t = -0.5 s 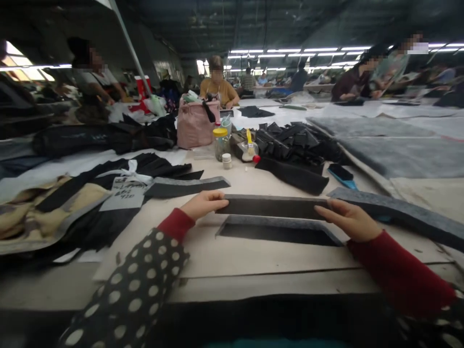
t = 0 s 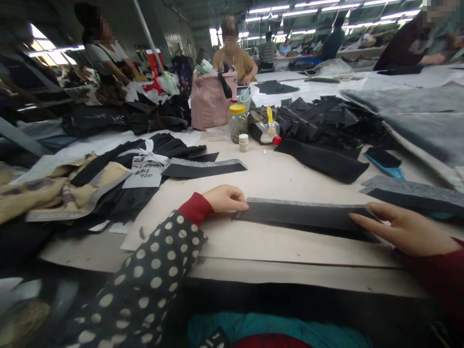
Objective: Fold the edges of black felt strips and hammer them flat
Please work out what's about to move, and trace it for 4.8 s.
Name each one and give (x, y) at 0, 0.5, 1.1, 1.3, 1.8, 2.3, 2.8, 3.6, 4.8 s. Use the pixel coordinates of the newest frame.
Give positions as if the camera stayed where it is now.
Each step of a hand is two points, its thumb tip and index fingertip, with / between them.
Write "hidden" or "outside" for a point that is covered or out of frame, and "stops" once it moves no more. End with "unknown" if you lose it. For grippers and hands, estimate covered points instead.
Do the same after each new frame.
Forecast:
narrow black felt strip: (301, 217) (299, 219) (293, 218) (293, 217) (293, 219) (292, 218) (285, 213) (291, 213) (287, 216)
left hand: (248, 208)/(242, 208) (248, 211)/(241, 210) (250, 210)/(241, 211) (250, 210)/(240, 211) (251, 209)/(251, 199) (240, 210)/(248, 210) (358, 233)/(354, 235) (358, 234)/(368, 235) (358, 240)/(362, 230)

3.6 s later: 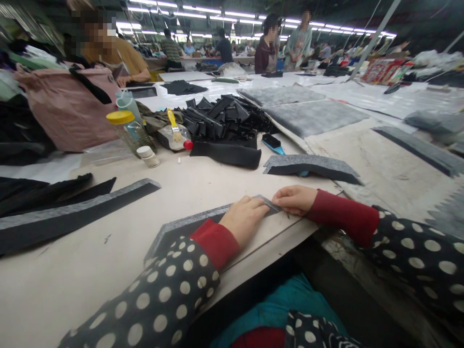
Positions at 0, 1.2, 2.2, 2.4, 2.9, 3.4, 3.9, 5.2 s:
narrow black felt strip: (214, 221) (211, 226) (260, 210) (256, 210) (255, 210) (253, 207) (253, 209) (225, 220)
black felt strip with gray edge: (214, 215) (211, 217) (206, 216) (203, 216) (202, 218) (205, 212) (206, 211) (224, 213)
left hand: (264, 216)/(271, 211) (266, 220)/(268, 208) (259, 214)/(259, 202) (258, 215)/(253, 195) (257, 214)/(251, 199) (243, 199)/(248, 196) (246, 202)/(250, 202) (215, 208)/(226, 209)
right hand: (272, 205)/(274, 205) (275, 212)/(269, 211) (283, 208)/(273, 211) (264, 198)/(265, 203) (257, 203)/(255, 198) (261, 195)/(253, 193) (260, 198)/(253, 200) (238, 208)/(238, 208)

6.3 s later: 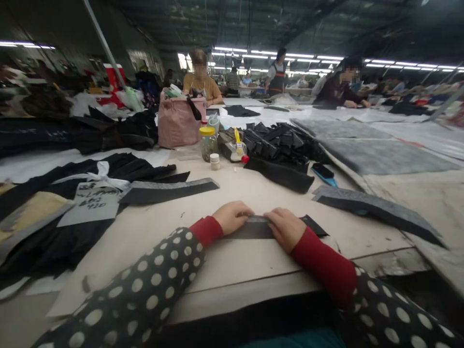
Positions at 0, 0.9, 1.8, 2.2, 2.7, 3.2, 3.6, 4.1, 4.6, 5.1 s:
narrow black felt strip: (255, 231) (245, 231) (256, 232) (272, 229) (271, 232) (284, 274) (271, 262) (265, 264) stops
black felt strip with gray edge: (256, 221) (246, 222) (257, 223) (271, 221) (271, 225) (290, 269) (279, 258) (274, 260) stops
left hand: (245, 218)/(254, 217) (236, 221)/(244, 217) (242, 227)/(244, 224) (240, 225)/(245, 222) (237, 223)/(245, 218) (250, 219)/(258, 200) (242, 212)/(246, 195) (240, 208)/(246, 203) (239, 207)/(241, 206) (238, 205)/(243, 205)
right hand: (271, 223)/(263, 219) (260, 225)/(250, 220) (275, 228)/(271, 226) (303, 215)/(296, 217) (306, 213)/(299, 223) (271, 227)/(270, 232) (255, 218)/(258, 218) (249, 210)/(244, 206) stops

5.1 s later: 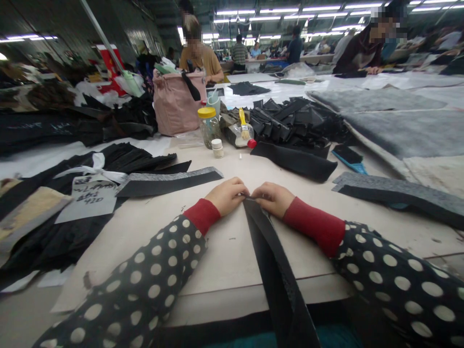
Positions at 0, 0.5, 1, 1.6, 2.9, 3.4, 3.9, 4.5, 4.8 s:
narrow black felt strip: (271, 266) (268, 263) (264, 266) (265, 268) (302, 222) (272, 219) (310, 220) (307, 217) (305, 216)
black felt strip with gray edge: (283, 264) (280, 261) (275, 263) (275, 265) (302, 214) (308, 217) (314, 215) (310, 212) (307, 211)
left hand: (243, 197)/(249, 197) (238, 199)/(249, 199) (246, 195)/(259, 186) (249, 202)/(257, 202) (248, 206)/(245, 205) (247, 205)/(250, 203) (249, 203)/(253, 200) (247, 199)/(254, 190) (246, 201)/(250, 201)
right hand: (259, 201)/(252, 199) (256, 202)/(249, 203) (259, 206)/(250, 203) (267, 202)/(260, 202) (279, 190)/(275, 182) (264, 210)/(260, 207) (259, 210)/(259, 200) (259, 208)/(257, 199) (258, 209)/(255, 202)

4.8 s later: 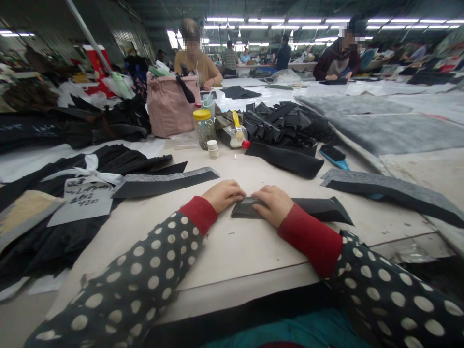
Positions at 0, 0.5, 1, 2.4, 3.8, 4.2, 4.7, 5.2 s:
narrow black felt strip: (297, 209) (290, 207) (292, 210) (255, 212) (268, 214) (264, 216) (270, 217) (281, 216)
black felt strip with gray edge: (299, 204) (291, 202) (293, 205) (255, 206) (267, 206) (265, 208) (269, 209) (282, 209)
left hand: (243, 198)/(247, 198) (232, 201)/(240, 200) (235, 202)/(240, 198) (241, 208)/(242, 206) (253, 200)/(258, 202) (255, 209)/(257, 211) (271, 223)/(267, 207) (273, 219)/(265, 210)
right hand: (254, 205)/(251, 199) (249, 208)/(245, 202) (251, 208)/(246, 201) (255, 217)/(256, 199) (280, 206)/(269, 203) (271, 207)/(271, 210) (276, 213)/(271, 210) (302, 217)/(293, 216)

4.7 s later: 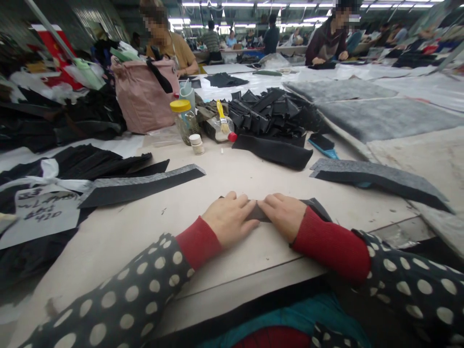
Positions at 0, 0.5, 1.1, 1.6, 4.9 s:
narrow black felt strip: (260, 215) (271, 213) (283, 216) (284, 216) (216, 210)
black felt strip with gray edge: (258, 207) (272, 206) (282, 211) (285, 211) (219, 207)
left hand: (260, 223)/(256, 205) (262, 218)/(254, 208) (275, 214)/(278, 209) (276, 220)/(275, 213) (206, 220)/(209, 199)
right hand: (266, 210)/(261, 207) (293, 212)/(284, 211) (294, 210)/(283, 213) (293, 212)/(281, 198) outside

